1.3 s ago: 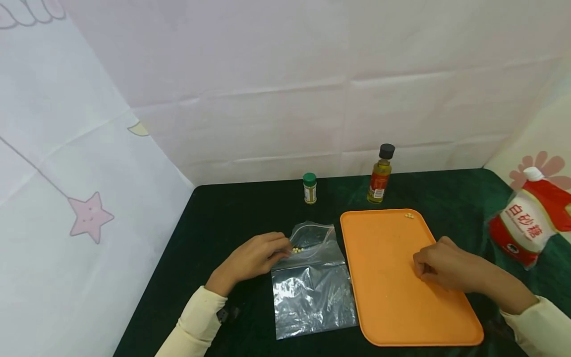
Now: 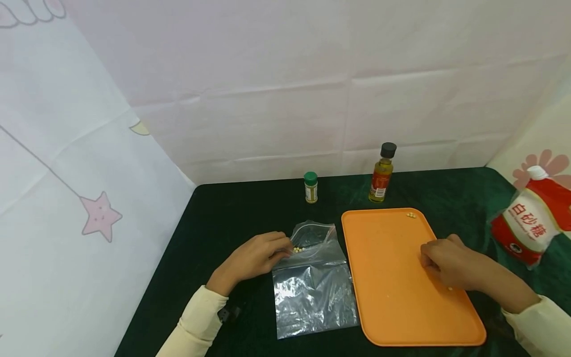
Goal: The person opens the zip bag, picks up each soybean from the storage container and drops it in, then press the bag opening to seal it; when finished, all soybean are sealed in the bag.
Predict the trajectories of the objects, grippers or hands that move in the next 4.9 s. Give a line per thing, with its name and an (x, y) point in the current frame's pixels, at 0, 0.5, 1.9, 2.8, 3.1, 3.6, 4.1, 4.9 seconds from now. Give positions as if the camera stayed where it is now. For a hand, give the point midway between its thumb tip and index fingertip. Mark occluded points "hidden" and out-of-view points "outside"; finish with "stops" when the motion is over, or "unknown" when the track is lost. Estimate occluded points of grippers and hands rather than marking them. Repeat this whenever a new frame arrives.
small yellow soybean: hidden (409, 244) (318, 236) hidden hidden hidden hidden hidden
small yellow soybean: (450, 289) (450, 289) (450, 289) (450, 289) (449, 288) (429, 259) (410, 231) (335, 227)
right hand: (420, 268) (402, 246) (314, 230) (417, 266) (438, 285) (432, 277) (403, 233) (332, 226)

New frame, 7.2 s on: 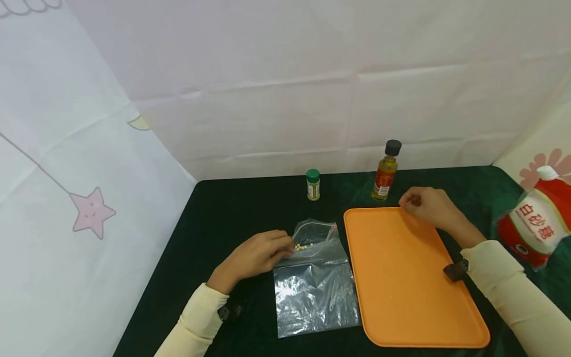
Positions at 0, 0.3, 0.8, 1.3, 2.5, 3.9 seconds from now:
small yellow soybean: (401, 206) (394, 204) (362, 214) (325, 222) hidden hidden
small yellow soybean: (414, 212) (414, 212) (414, 212) (414, 212) hidden (401, 209)
right hand: (395, 206) (387, 201) (356, 212) (320, 220) (406, 214) (394, 208)

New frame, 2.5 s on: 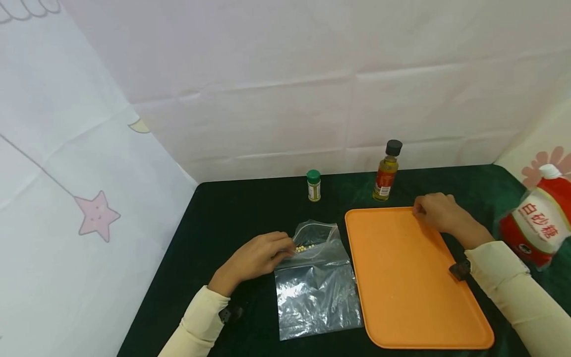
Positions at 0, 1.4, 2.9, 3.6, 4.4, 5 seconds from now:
small yellow soybean: hidden (402, 209) (329, 221) hidden hidden hidden
right hand: (407, 214) (395, 208) (325, 220) (372, 207) (410, 212) (408, 213)

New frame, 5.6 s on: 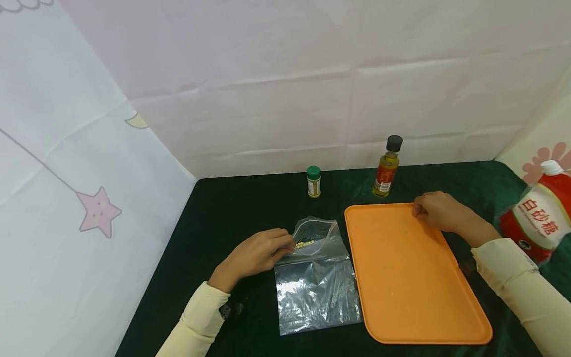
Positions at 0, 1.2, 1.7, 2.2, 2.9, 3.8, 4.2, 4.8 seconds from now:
small yellow soybean: hidden (373, 205) (345, 217) (324, 229) hidden hidden hidden hidden
small yellow soybean: (419, 210) (419, 210) (419, 210) (419, 210) hidden hidden (395, 206) (372, 198)
right hand: (410, 215) (369, 202) (340, 214) (319, 226) (368, 203) (407, 210) (388, 206) (367, 196)

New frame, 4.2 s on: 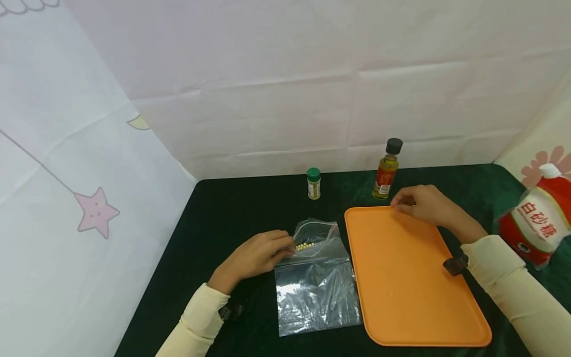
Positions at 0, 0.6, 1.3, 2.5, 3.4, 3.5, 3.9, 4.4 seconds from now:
small yellow soybean: (394, 208) (371, 200) (329, 222) hidden hidden hidden hidden hidden
left hand: (286, 254) (286, 254) (287, 254) (287, 248) (276, 228) stops
right hand: (387, 208) (367, 198) (325, 219) (323, 227) (326, 219) (326, 220) (322, 224) (285, 234)

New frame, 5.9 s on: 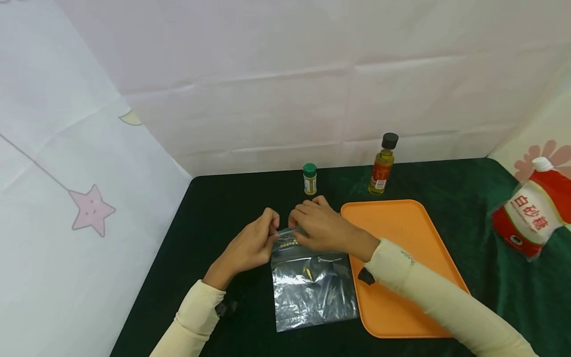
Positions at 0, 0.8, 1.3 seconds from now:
right hand: (287, 231) (296, 228) (314, 223)

